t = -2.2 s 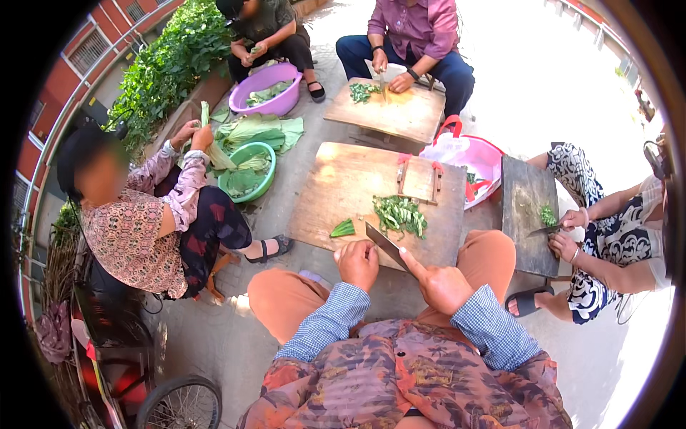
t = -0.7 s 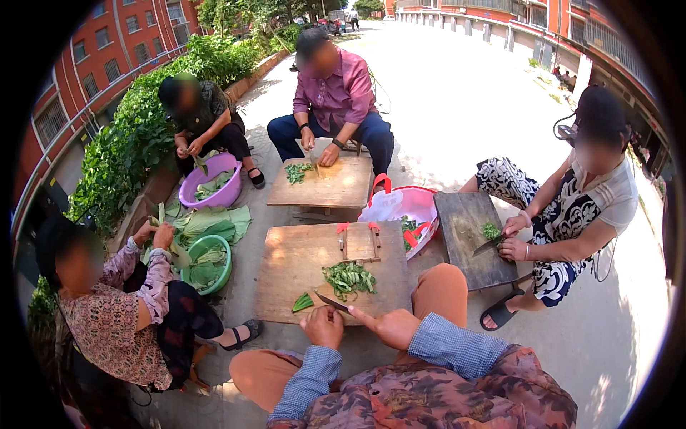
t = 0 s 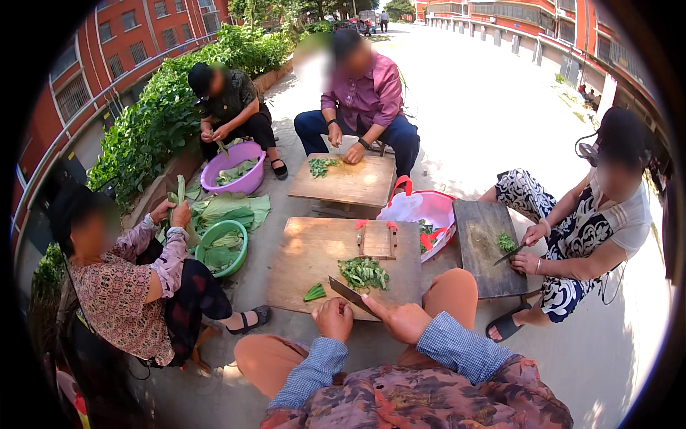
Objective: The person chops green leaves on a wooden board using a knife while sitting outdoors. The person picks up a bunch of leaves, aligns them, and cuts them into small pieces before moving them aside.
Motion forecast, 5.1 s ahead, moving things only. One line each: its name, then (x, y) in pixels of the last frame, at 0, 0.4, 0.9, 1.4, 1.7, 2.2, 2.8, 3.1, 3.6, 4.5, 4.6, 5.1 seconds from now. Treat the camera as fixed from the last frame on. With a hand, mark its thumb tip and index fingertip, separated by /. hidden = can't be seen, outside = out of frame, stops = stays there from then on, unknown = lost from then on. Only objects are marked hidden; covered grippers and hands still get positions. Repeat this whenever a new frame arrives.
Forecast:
steel cleaver: (350, 295) (358, 300) (356, 299) (357, 289) (358, 297) (349, 301) (347, 291) (363, 279) (364, 280) (356, 293) stops
small bunch of green leaves: (314, 292) (314, 292) (314, 292) (314, 292) (314, 292) (314, 292) (314, 292) (314, 292) (319, 288) (321, 298) (323, 300) (327, 299)
left hand: (348, 305)/(346, 304) (352, 304)/(349, 303) (352, 304)/(350, 302) (346, 304)/(344, 300) (346, 304)/(343, 303) (345, 306)/(343, 306) (347, 304)/(345, 303) (343, 297)/(342, 291) (314, 291)/(310, 278) (320, 301)/(310, 289) (320, 298)/(314, 285) (329, 301)/(325, 296)
right hand: (387, 321)/(368, 294) (396, 319)/(374, 296) (398, 322)/(373, 300) (386, 309)/(370, 282) (397, 321)/(374, 295) (396, 330)/(366, 303) (375, 314)/(358, 286) (390, 301)/(378, 273) (395, 303)/(377, 278) (388, 314)/(376, 286) stops

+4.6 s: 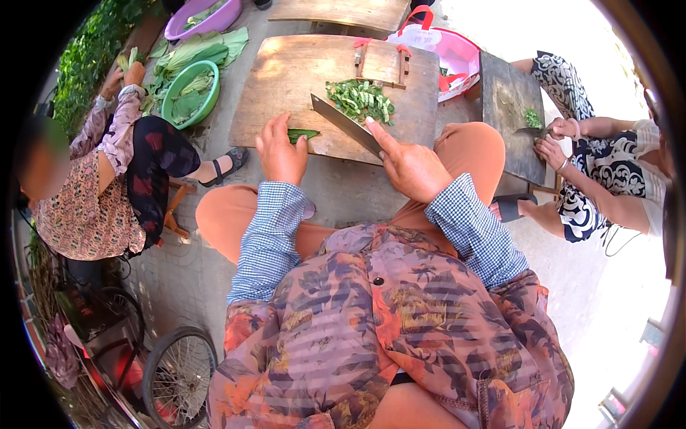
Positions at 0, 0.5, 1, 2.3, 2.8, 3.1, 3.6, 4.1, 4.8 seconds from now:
steel cleaver: (345, 124) (339, 127) (334, 133) (321, 127) (334, 107) (357, 115) (354, 119) stops
small bunch of green leaves: (300, 135) (306, 134) (306, 135) (309, 136) (292, 121) (305, 113) stops
left hand: (297, 133)/(289, 116) (309, 137)/(303, 131) (309, 137)/(306, 133) (309, 137)/(307, 134) (291, 125)/(289, 116) (314, 125)/(316, 115) (318, 128)/(321, 123) (327, 133)/(326, 125) (326, 132)/(325, 127)
right hand: (387, 158)/(373, 117) (381, 159)/(367, 118) (377, 166)/(373, 142) (355, 150)/(363, 147) (366, 133)/(372, 133) (390, 145)/(398, 143) (388, 146)/(396, 144) stops

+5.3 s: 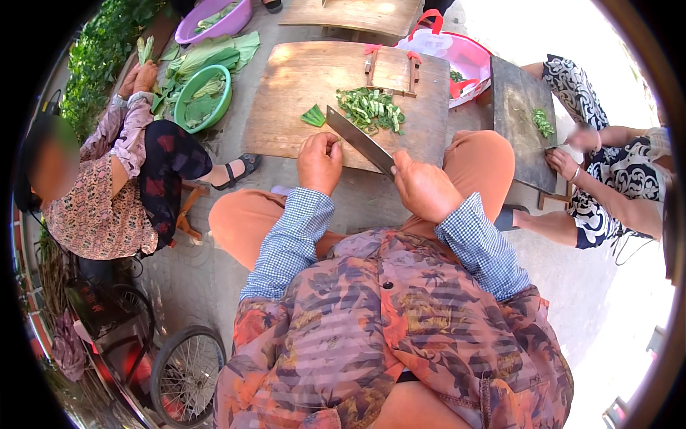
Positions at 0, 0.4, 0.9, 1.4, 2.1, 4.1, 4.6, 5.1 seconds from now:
steel cleaver: (359, 140) (362, 147) (350, 144) (356, 140) (361, 149) (358, 149) (345, 142) (364, 142)
left hand: (336, 145)/(333, 141) (337, 146)/(334, 144) (337, 147)/(333, 144) (335, 146)/(332, 143) (335, 149)/(331, 146) (332, 150)/(330, 148) (334, 149)/(332, 148) (323, 139)/(319, 131)
right hand: (396, 172)/(404, 166) (401, 180)/(405, 174) (387, 173)/(390, 165) (393, 173)/(400, 167) (399, 181)/(404, 175) (396, 178)/(404, 173) (382, 170)/(388, 165) (399, 168)/(407, 165)

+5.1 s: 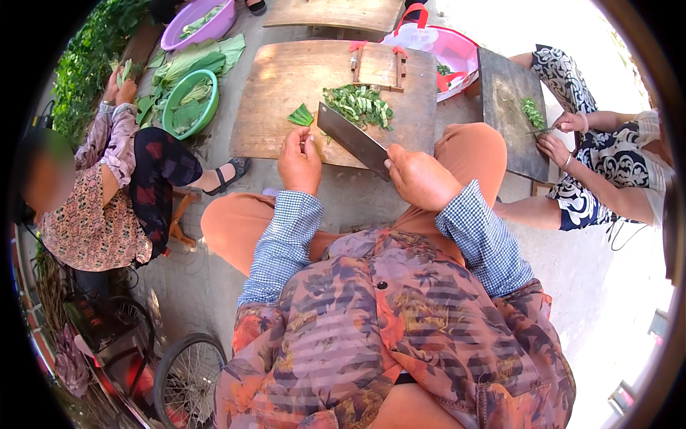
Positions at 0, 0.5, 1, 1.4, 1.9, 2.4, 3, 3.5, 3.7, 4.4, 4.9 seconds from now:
steel cleaver: (353, 138) (355, 128) (355, 130) (350, 127) (346, 128) (346, 135) (349, 137) (340, 132) (338, 137) (340, 129) (344, 141)
small bunch of green leaves: (301, 116) (302, 115) (311, 132) (313, 127) (313, 127) (312, 129) hidden hidden hidden (308, 133) (308, 134)
left hand: (311, 138)/(308, 131) (295, 121)/(283, 114) (308, 132)/(301, 124) (311, 132)/(306, 128) (314, 130)/(309, 126) (316, 134)/(310, 130) (321, 138)/(317, 132) (324, 139)/(320, 132) (324, 139)/(320, 132) (311, 134)/(306, 132) (312, 135)/(306, 133)
right hand: (389, 163)/(397, 160) (391, 155)/(398, 152) (392, 162)/(397, 157) (387, 159)/(395, 155) (384, 161)/(391, 155) (385, 166)/(393, 161) (389, 165)/(395, 160) (378, 156)/(386, 152) (373, 157)/(380, 153) (382, 161)/(387, 155) (385, 174)/(392, 167)

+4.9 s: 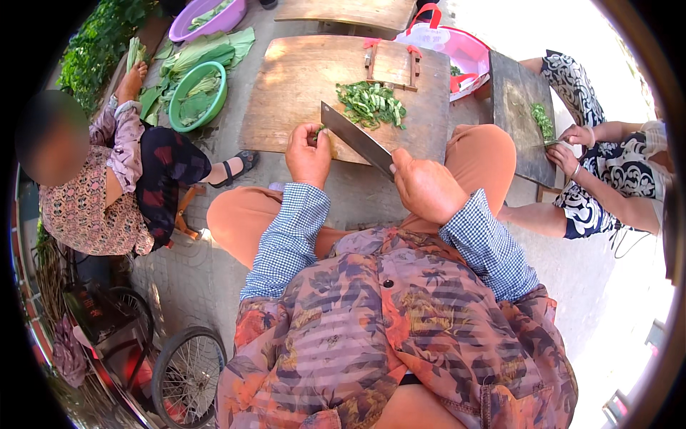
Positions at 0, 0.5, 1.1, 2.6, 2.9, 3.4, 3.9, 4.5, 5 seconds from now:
steel cleaver: (357, 138) (355, 138) (339, 131) (352, 138) (355, 138) (350, 140) (342, 141) (363, 126) (362, 131)
left hand: (322, 131)/(317, 129) (323, 133)/(319, 130) (321, 135)/(318, 130) (327, 137)/(321, 133) (327, 140)/(321, 134) (324, 141)/(318, 137) (324, 141)/(319, 136) (331, 134)/(330, 123) (328, 133)/(323, 130)
right hand: (397, 173)/(404, 167) (394, 171)/(402, 166) (373, 159)/(377, 154) (392, 170)/(401, 166) (395, 174)/(399, 168) (389, 173)/(392, 167) (380, 173)/(380, 163) (398, 158)/(406, 155) (401, 164)/(409, 159)

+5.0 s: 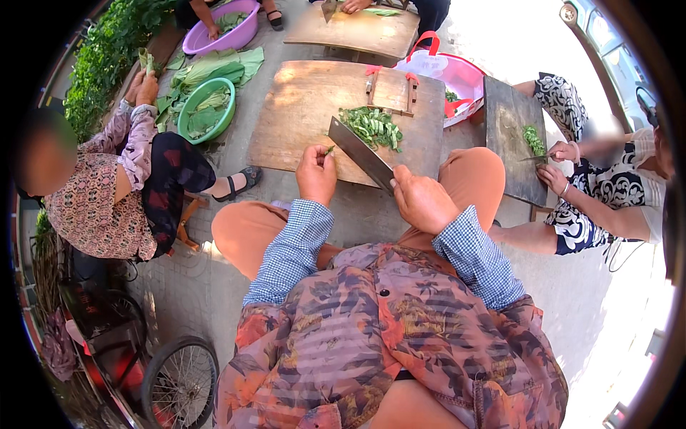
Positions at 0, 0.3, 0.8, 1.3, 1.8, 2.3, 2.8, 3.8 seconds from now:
steel cleaver: (360, 153) (359, 161) (360, 160) (364, 163) (357, 158) (345, 153) (347, 148) (351, 154)
right hand: (395, 185)/(403, 180) (394, 191)/(402, 186) (395, 192)/(403, 186) (400, 193)/(408, 189) (392, 187)/(400, 183) (376, 178)/(383, 175) (374, 173)/(381, 170) (390, 187)/(397, 182)

